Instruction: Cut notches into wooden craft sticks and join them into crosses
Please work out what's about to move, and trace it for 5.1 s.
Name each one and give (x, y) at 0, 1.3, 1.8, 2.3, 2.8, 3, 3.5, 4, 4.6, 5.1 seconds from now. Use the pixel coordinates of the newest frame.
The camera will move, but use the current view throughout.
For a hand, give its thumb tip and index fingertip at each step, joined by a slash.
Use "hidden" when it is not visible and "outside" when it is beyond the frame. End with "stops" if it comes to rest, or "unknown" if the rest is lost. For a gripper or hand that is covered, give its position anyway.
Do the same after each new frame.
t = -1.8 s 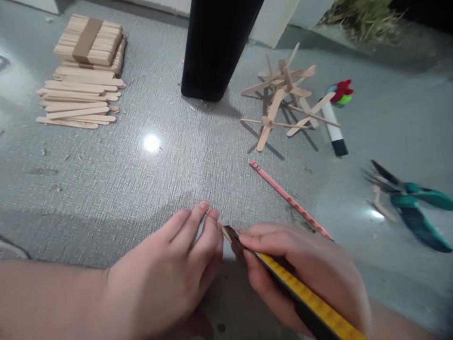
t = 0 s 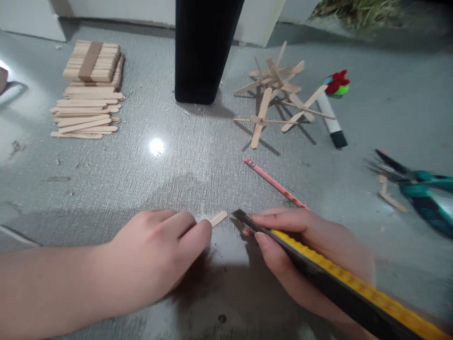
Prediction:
yellow and black utility knife: (333, 279) (343, 272) (307, 292) (298, 292) (299, 298) (297, 298) (295, 288) (291, 288) (307, 284) (296, 286)
notched wooden craft stick: (212, 222) (215, 255) (217, 240) (216, 242) (216, 242) (216, 241) (216, 243) (217, 235) (217, 229) (216, 227)
left hand: (185, 235)/(199, 237) (212, 243)/(215, 245) (206, 237)/(212, 238) (207, 236)/(210, 239) (209, 236)/(210, 240) (210, 235)/(210, 240) (209, 233)/(209, 240) (199, 224)/(208, 235) (195, 225)/(207, 234) (192, 224)/(208, 231)
right hand: (260, 230)/(252, 226) (278, 234)/(273, 226) (256, 253)/(242, 259) (246, 253)/(234, 258) (247, 253)/(234, 262) (245, 258)/(238, 269) (249, 253)/(234, 261) (252, 253)/(236, 258) (256, 247)/(243, 244) (250, 248)/(234, 247)

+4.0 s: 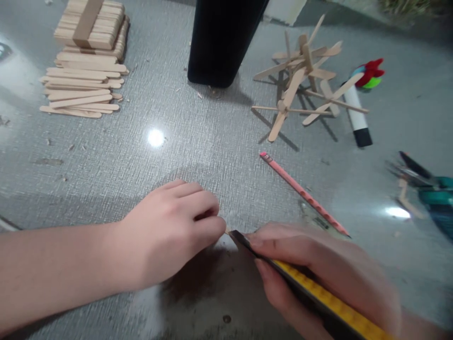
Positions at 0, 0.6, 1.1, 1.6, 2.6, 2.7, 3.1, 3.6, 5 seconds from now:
yellow and black utility knife: (322, 300) (339, 296) (328, 298) (329, 297) (317, 302) (315, 302) (306, 305) (318, 294) (301, 302)
left hand: (208, 221)/(216, 231) (204, 220)/(215, 231) (199, 219)/(215, 228) (199, 215)/(209, 235) (199, 214)/(214, 235) (201, 214)/(214, 235) (199, 213)/(217, 234) (200, 213)/(207, 238) (208, 219)/(212, 236)
right hand: (268, 255)/(255, 262) (271, 248)/(261, 245) (264, 248)/(252, 249) (263, 249)/(251, 257) (261, 251)/(247, 256) (262, 250)/(246, 255) (257, 260)/(247, 264) (267, 252)/(252, 255) (259, 262)/(241, 260)

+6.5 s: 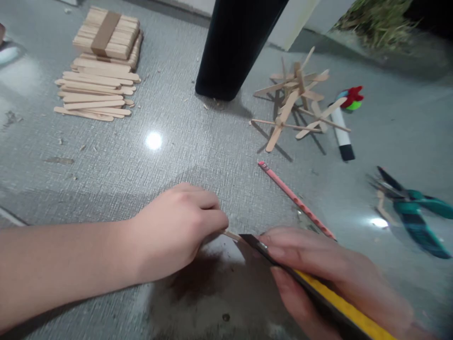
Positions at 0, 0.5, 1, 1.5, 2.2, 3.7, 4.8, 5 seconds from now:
yellow and black utility knife: (329, 302) (360, 294) (341, 305) (388, 333) (266, 271) (307, 271) (304, 264) (306, 267)
notched wooden craft stick: (229, 233) (232, 244) (228, 241) (231, 256) hidden (205, 216) stops
left hand: (212, 220)/(218, 236) (217, 237)/(220, 248) (214, 238)/(216, 242) (214, 227)/(216, 235) (210, 221)/(217, 200) (133, 127)/(125, 103) (111, 126)/(102, 105) (107, 126)/(98, 103)
right hand: (278, 263)/(268, 259) (282, 248)/(279, 242) (270, 257)/(261, 259) (275, 230)/(270, 225) (269, 253)/(270, 228) (281, 252)/(286, 226) (284, 248)/(288, 223) (284, 248)/(289, 224)

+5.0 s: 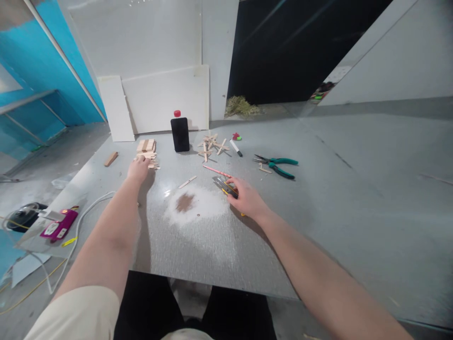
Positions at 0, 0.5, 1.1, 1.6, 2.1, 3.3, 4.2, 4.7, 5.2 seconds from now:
yellow and black utility knife: (230, 194) (231, 190) (232, 187) (233, 185) (226, 177) (221, 180) stops
notched wooden craft stick: (187, 182) (187, 182) (187, 182) (187, 182) (191, 183) (197, 183) (199, 185) stops
plain wooden craft stick: hidden (166, 191) (170, 194) (195, 202) (196, 207) (204, 211) (214, 198) (213, 191) (214, 200)
left hand: (154, 168)/(151, 163) (166, 197)/(165, 191) (178, 195)/(176, 190) (197, 200)/(196, 197) (191, 183)/(188, 180) (199, 186)/(200, 184) (202, 190)/(203, 189) stops

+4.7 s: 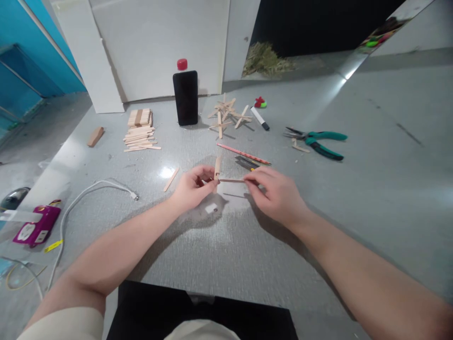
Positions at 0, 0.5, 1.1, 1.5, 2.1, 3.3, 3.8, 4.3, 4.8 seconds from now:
yellow and black utility knife: (250, 166) (250, 166) (279, 172) (318, 169) stops
notched wooden craft stick: (217, 173) (214, 175) (209, 169) (211, 170) (215, 172) (230, 187) (231, 186) stops
plain wooden craft stick: (233, 179) (233, 191) (233, 191) (233, 191) (233, 191) hidden hidden hidden hidden
thin metal needle file: hidden hidden (252, 168) (252, 168) (269, 171) (239, 188) (240, 188) (250, 183) (251, 186)
left hand: (218, 179)/(218, 176) (215, 176)/(215, 172) (211, 171)/(211, 167) (214, 173)/(212, 168) (217, 175)/(217, 171) (234, 198)/(233, 192) (233, 196)/(236, 195) (226, 187)/(230, 186) (222, 187)/(232, 185)
right hand: (247, 183)/(240, 185) (248, 183)/(242, 183) (270, 170)/(273, 162) (268, 166)/(274, 157) (254, 175)/(258, 165) (233, 193)/(233, 178) (234, 192)/(236, 179) (242, 187)/(258, 193) (239, 191)/(258, 197)

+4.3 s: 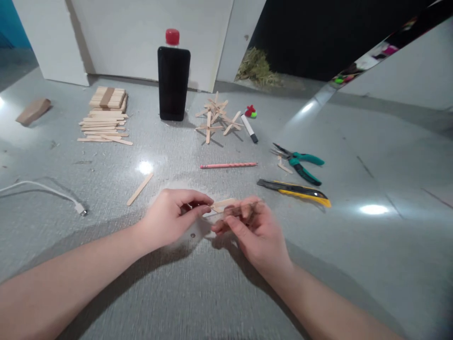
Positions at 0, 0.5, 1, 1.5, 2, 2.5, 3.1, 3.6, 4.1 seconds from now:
thin metal needle file: (237, 209) (238, 212) (247, 212) (247, 211) (247, 212) (248, 212) (248, 211) stops
left hand: (208, 209)/(213, 207) (203, 208)/(215, 207) (209, 215)/(220, 212) stops

